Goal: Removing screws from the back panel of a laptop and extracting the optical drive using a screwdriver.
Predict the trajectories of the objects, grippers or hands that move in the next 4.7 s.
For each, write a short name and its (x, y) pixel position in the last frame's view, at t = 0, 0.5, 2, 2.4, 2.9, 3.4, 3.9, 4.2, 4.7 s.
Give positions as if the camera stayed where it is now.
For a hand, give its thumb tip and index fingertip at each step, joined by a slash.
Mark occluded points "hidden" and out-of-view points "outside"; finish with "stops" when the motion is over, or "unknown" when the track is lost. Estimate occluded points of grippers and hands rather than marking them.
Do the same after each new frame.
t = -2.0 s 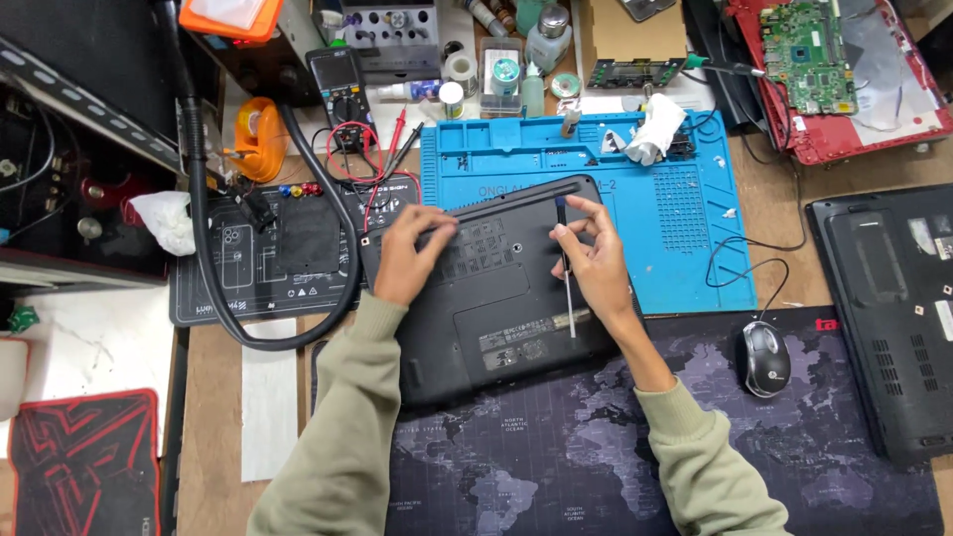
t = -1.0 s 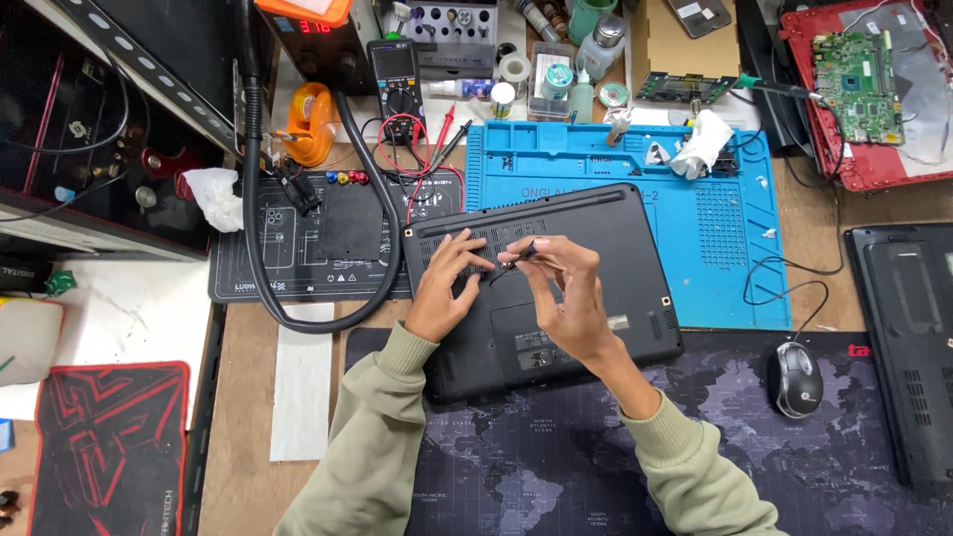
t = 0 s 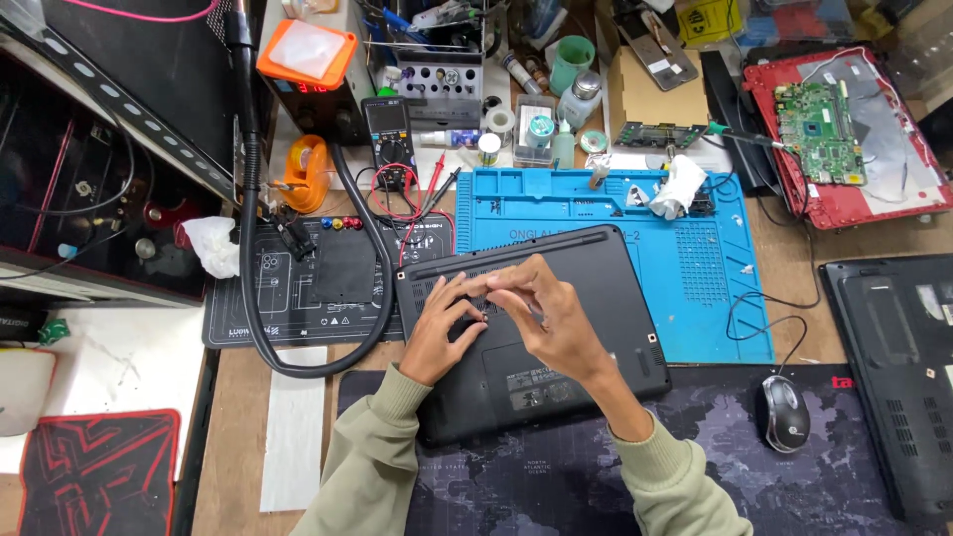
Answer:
thin screwdriver with dark handle: (490, 289) (491, 294) (486, 301) (485, 302) (492, 297) (508, 277) (580, 280) (590, 285) (591, 285)
left hand: (487, 326)/(481, 322) (487, 326)/(482, 321) (486, 327)/(478, 322) (488, 329)/(480, 323) (486, 327)/(480, 321) (485, 322)/(481, 318) (486, 319)/(477, 318) (481, 291)/(471, 293) (479, 203)/(477, 199)
right hand: (493, 292)/(492, 285) (491, 300)/(504, 293) (484, 304)/(492, 296) (493, 303)/(489, 292) (491, 301)/(496, 286) (508, 282)/(520, 241) (589, 248)/(619, 216) (594, 253)/(619, 222) (595, 255)/(617, 222)

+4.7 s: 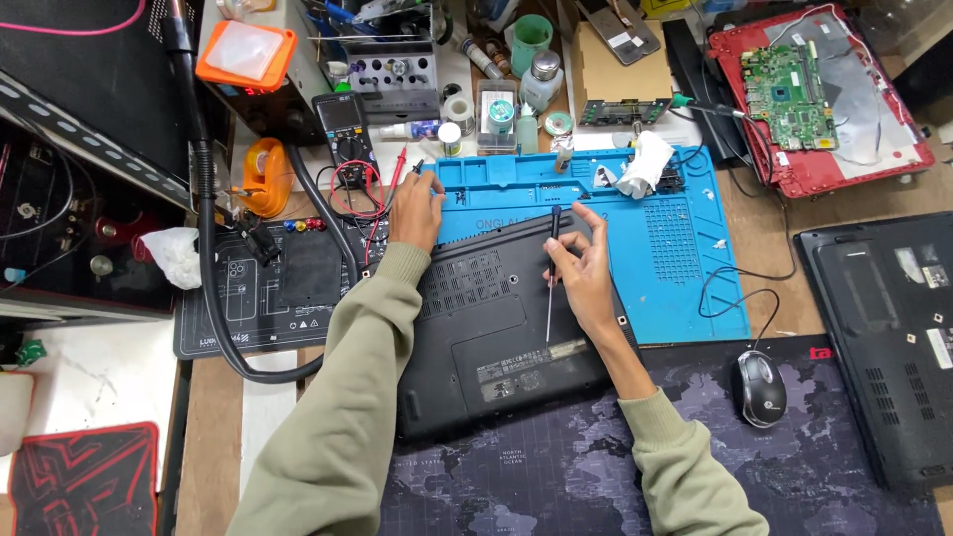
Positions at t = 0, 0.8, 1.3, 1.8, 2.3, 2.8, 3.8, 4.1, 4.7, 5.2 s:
thin screwdriver with dark handle: (552, 272) (552, 273) (551, 273) (551, 273) (551, 273) (532, 242) (326, 83) hidden hidden hidden
left hand: (441, 196)/(438, 192) (436, 213)/(450, 202) (433, 212)/(440, 197) (450, 226)/(456, 216) (489, 311)/(492, 268) (426, 253)/(441, 244) (419, 255)/(426, 244) stops
right hand: (553, 241)/(576, 206) (555, 241)/(577, 206) (555, 241)/(576, 206) (552, 242)/(575, 207) (550, 243)/(570, 210) (555, 207)/(575, 185) (337, 94)/(334, 94) (353, 109)/(350, 70) (380, 82)/(378, 83) (352, 87)/(355, 80)

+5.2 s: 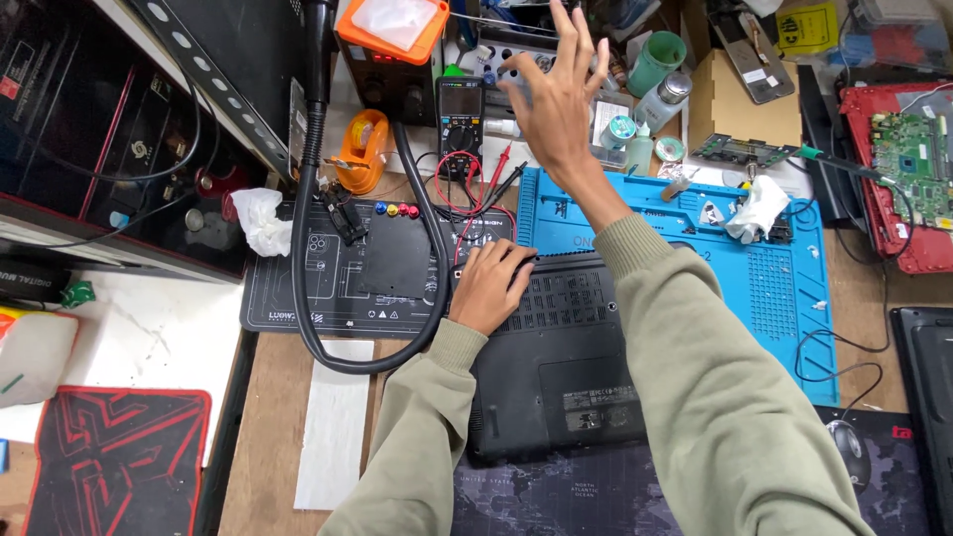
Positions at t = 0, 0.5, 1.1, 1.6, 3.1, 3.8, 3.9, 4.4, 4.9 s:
black laptop: (584, 354) (584, 354) (592, 351) (594, 355) (596, 352) (594, 349) (596, 350) (607, 350) (599, 355)
black plastic pry stick: hidden (566, 44) (661, 241) (722, 368) (637, 363) (662, 374) (665, 374) (675, 369) (683, 362)
left hand: (531, 265)/(535, 253) (530, 264)/(535, 253) (533, 270)/(539, 256) (562, 318)/(571, 280) (626, 360)/(636, 323) (624, 356)/(634, 333) (627, 356)/(638, 333) (661, 377)/(682, 345) (707, 398)/(734, 373)
right hand: (501, 75)/(508, 69) (569, 45)/(567, 42) (643, 285)/(626, 255) (731, 364)/(740, 371) (670, 382)/(635, 358) (649, 375)/(647, 360) (654, 372)/(647, 358) (676, 376)/(693, 349) (834, 462)/(862, 448)

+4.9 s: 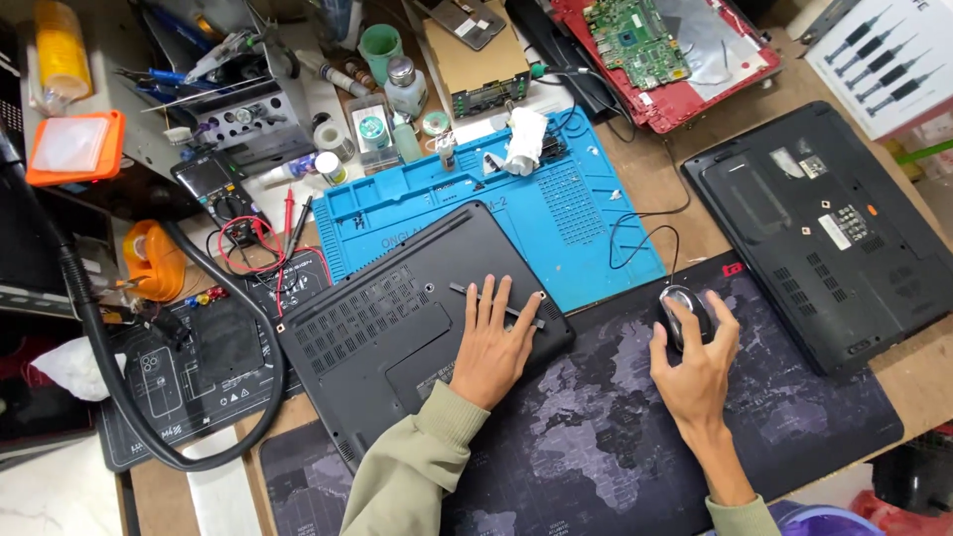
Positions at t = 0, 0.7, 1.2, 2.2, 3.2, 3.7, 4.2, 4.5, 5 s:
black plastic pry stick: (496, 305) (496, 305) (497, 305) (485, 324) (453, 315) (416, 312) stops
left hand: (532, 326)/(538, 294) (532, 326)/(538, 292) (531, 324)/(534, 291) (432, 342)/(414, 301) (424, 338)/(397, 316) (424, 339)/(398, 316) (406, 355)/(367, 340) (404, 355)/(367, 342) (390, 366)/(355, 348)
right hand: (661, 326)/(669, 304) (662, 325)/(668, 300) (565, 336)/(567, 313) (520, 328)/(513, 324) (443, 326)/(452, 316) (413, 319)/(411, 310) (415, 316)/(411, 316) (409, 315)/(409, 317) (395, 358)/(392, 321)

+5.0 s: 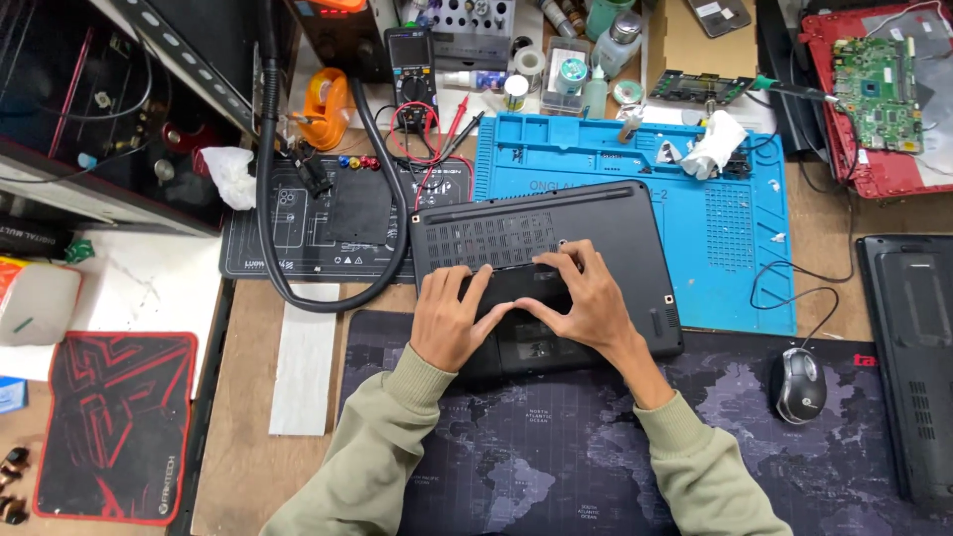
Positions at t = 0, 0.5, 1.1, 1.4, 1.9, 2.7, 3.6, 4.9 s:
black plastic pry stick: (560, 265) (557, 287) (433, 326) hidden hidden hidden (645, 226) (619, 239)
black L-shaped laptop access cover: (494, 290) (477, 294) (333, 326) (266, 368) (267, 325) (288, 316) (266, 305) (266, 305)
left hand: (507, 302)/(486, 271) (406, 294)/(443, 266) (267, 320)/(278, 312) (198, 361)/(207, 355) (228, 295)/(210, 285) (260, 272)/(241, 253) (488, 234)/(485, 206) (487, 234)/(485, 207)
right hand: (522, 296)/(537, 262) (531, 285)/(545, 243) (409, 345)/(421, 318) (322, 431)/(309, 386) (300, 383)/(295, 364) (365, 322)/(336, 297) (635, 225)/(616, 226) (597, 242)/(593, 242)

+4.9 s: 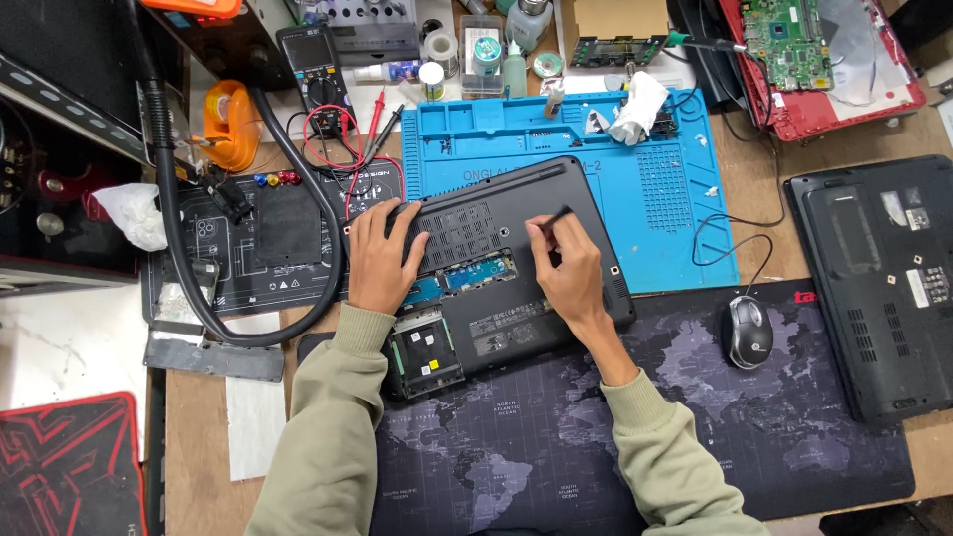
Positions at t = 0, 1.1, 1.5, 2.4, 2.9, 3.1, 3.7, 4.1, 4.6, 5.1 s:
black laptop: (491, 278) (489, 278) (483, 274) (511, 276) (506, 287) (509, 291) (512, 291) (518, 288) (516, 284) (515, 280)
black plastic pry stick: (554, 220) (573, 350) (618, 383) (588, 197) (564, 213) (564, 218) (623, 205) (519, 271) (513, 277) (510, 277)
left hand: (424, 233)/(417, 206) (525, 187)/(483, 189) (507, 177)/(468, 189) (424, 319)/(441, 328) (437, 340)/(456, 352) (446, 350)/(453, 373) (400, 236)/(403, 238) (414, 210)/(410, 197) (414, 213)/(410, 204) (415, 211)/(408, 209)
right hand: (532, 227)/(529, 227) (528, 367)/(537, 329) (582, 356)/(608, 324) (550, 190)/(552, 191) (529, 200)/(539, 204) (529, 208)/(547, 209) (593, 212)/(567, 181) (540, 287)/(536, 273) (521, 287)/(517, 281) (523, 284)/(516, 281)

